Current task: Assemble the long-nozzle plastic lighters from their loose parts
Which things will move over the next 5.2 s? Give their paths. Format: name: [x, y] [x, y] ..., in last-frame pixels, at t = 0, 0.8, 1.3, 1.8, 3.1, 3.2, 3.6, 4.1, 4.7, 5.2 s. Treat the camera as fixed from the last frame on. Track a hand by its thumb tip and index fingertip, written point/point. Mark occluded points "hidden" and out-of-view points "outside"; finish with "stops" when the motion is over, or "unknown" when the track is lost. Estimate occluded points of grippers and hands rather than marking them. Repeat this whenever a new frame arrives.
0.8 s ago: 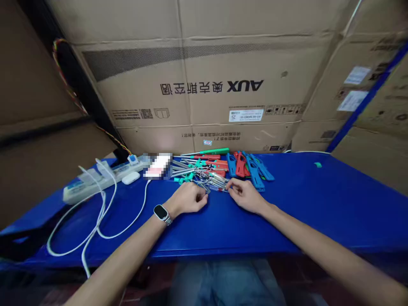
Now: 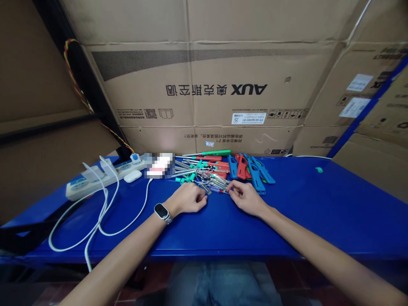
blue lighter shell half: [232, 167] [232, 167] [232, 167] [232, 167] [235, 166] [233, 164] [231, 165] [210, 178] [214, 179] [218, 184]
clear fuel tank with thin hose: [219, 190] [219, 189] [219, 189] [221, 189] [223, 188] [223, 187] [205, 189] stops
left hand: [205, 198]/[196, 204] [205, 198]/[197, 204] [206, 197]/[198, 203] [214, 193]/[206, 198] [224, 177]/[216, 186] [223, 179]/[214, 188] [221, 176]/[213, 186] [205, 174]/[202, 170] [204, 175]/[197, 173] [206, 181]/[201, 181]
right hand: [230, 193]/[228, 194] [230, 193]/[228, 194] [231, 193]/[228, 193] [229, 192]/[228, 193] [230, 170]/[234, 162] [227, 170]/[234, 161] [231, 170]/[233, 160] [211, 189]/[212, 172] [218, 185]/[215, 175] [225, 167]/[223, 181]

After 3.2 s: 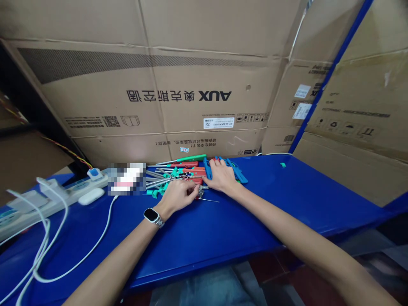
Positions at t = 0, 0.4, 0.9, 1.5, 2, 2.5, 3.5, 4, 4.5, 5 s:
blue lighter shell half: [208, 169] [207, 170] [184, 187] [188, 187] [193, 192] [189, 190] [186, 209] [183, 210] stops
clear fuel tank with thin hose: [199, 195] [180, 199] [180, 199] [180, 199] [180, 199] hidden hidden hidden hidden hidden
left hand: [198, 185]/[190, 197] [195, 183]/[188, 194] [177, 184]/[176, 179] [176, 185]/[170, 183] [180, 190]/[176, 191] [183, 196]/[184, 184] [178, 216]/[178, 207] [164, 184]/[166, 184] [166, 182]/[165, 181] [171, 180]/[174, 176]
right hand: [203, 176]/[209, 166] [207, 175]/[208, 165] [186, 199]/[187, 180] [193, 193]/[190, 183] [199, 174]/[198, 188] [192, 181]/[191, 187] [197, 175]/[199, 170] [193, 183]/[195, 181] [193, 182]/[194, 181] [194, 183]/[191, 174]

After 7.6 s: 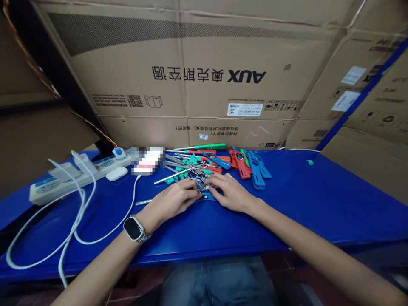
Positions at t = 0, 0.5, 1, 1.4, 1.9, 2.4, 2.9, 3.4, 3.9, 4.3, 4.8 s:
metal nozzle tube: [148, 201] [145, 205] [146, 207] [148, 207] [142, 213] [144, 213] [145, 212] hidden hidden hidden hidden
left hand: [200, 197]/[200, 202] [196, 203]/[199, 206] [204, 201]/[204, 199] [208, 205]/[208, 191] [205, 200]/[203, 196] [205, 201]/[207, 198] [206, 202]/[208, 200] [192, 196]/[195, 195] [192, 194]/[195, 195] stops
right hand: [211, 189]/[204, 188] [211, 192]/[204, 188] [215, 195]/[210, 197] [216, 194]/[210, 196] [216, 198]/[209, 201] [217, 196]/[209, 199] [216, 196]/[209, 198] [215, 196]/[210, 198] [205, 192]/[203, 193] stops

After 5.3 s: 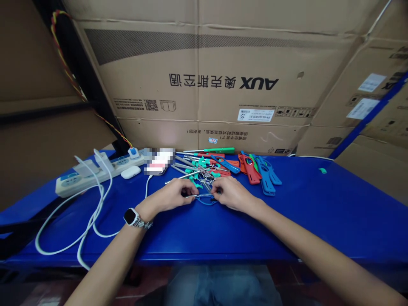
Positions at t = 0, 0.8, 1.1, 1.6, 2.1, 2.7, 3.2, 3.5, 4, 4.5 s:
metal nozzle tube: [193, 196] [192, 197] [193, 197] [193, 197] [193, 196] [194, 196] [196, 196] [197, 196] [183, 198] [183, 198]
left hand: [194, 198]/[197, 197] [193, 199]/[192, 199] [194, 198]/[196, 196] [192, 195]/[196, 197] [193, 196]/[194, 198] [194, 197]/[194, 199] [197, 197]/[195, 200] [200, 196]/[197, 193] [199, 179]/[199, 183] [204, 171]/[204, 172]
right hand: [216, 194]/[213, 197] [216, 194]/[213, 197] [217, 194]/[214, 197] [216, 194]/[213, 197] [217, 195]/[214, 196] [216, 194]/[213, 196] [215, 194]/[212, 196] [225, 179]/[223, 182] [221, 181]/[219, 181] [215, 176]/[215, 175]

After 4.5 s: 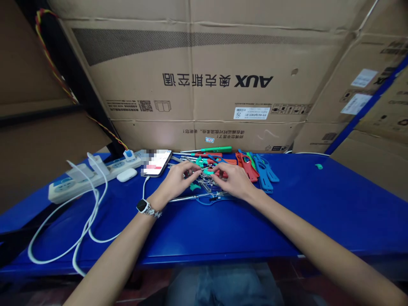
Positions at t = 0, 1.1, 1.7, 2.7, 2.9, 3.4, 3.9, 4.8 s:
blue lighter shell half: [212, 198] [210, 200] [210, 200] [212, 199] [210, 199] [209, 199] [209, 200] [222, 195]
green plastic trigger: [208, 172] [206, 197] [207, 197] [210, 196] stops
left hand: [201, 172]/[201, 173] [201, 194]/[202, 195] [198, 196]/[203, 197] [204, 195]/[206, 197] [205, 196]/[206, 194] [204, 200]/[205, 203] [205, 200]/[205, 203] [211, 177]/[210, 180]
right hand: [212, 176]/[213, 175] [218, 197]/[216, 198] [218, 196]/[217, 199] [210, 198]/[214, 192] [211, 196]/[211, 193] [213, 196]/[212, 195] [211, 198]/[214, 198] [226, 168]/[226, 164]

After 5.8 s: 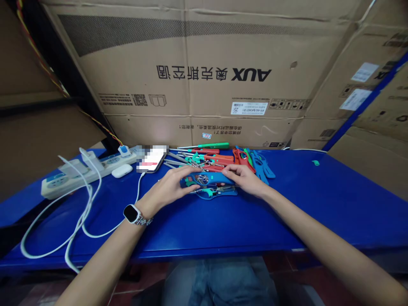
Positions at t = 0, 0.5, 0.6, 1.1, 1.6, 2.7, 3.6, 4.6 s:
blue lighter shell half: [217, 192] [214, 194] [214, 194] [215, 195] [213, 195] [213, 198] [203, 188] [223, 194]
blue lighter shell half: [207, 178] [213, 188] [213, 190] [215, 191] [213, 192] [213, 194] [202, 185] [222, 192]
metal nozzle tube: hidden hidden hidden hidden hidden hidden [159, 176] [196, 153]
green plastic trigger: [209, 192] [209, 192] [207, 192] [208, 193] [206, 193] [205, 195] hidden [214, 183]
left hand: [200, 186]/[203, 171] [196, 191]/[195, 188] [195, 194]/[194, 190] [195, 193]/[196, 192] [193, 193]/[194, 192] [192, 196]/[190, 194] [197, 187]/[198, 185] [190, 160]/[187, 159]
right hand: [221, 171]/[221, 177] [221, 192]/[219, 183] [221, 194]/[219, 185] [221, 196]/[219, 187] [219, 198]/[217, 189] [219, 195]/[219, 191] [204, 192]/[209, 188] [211, 175]/[214, 184]

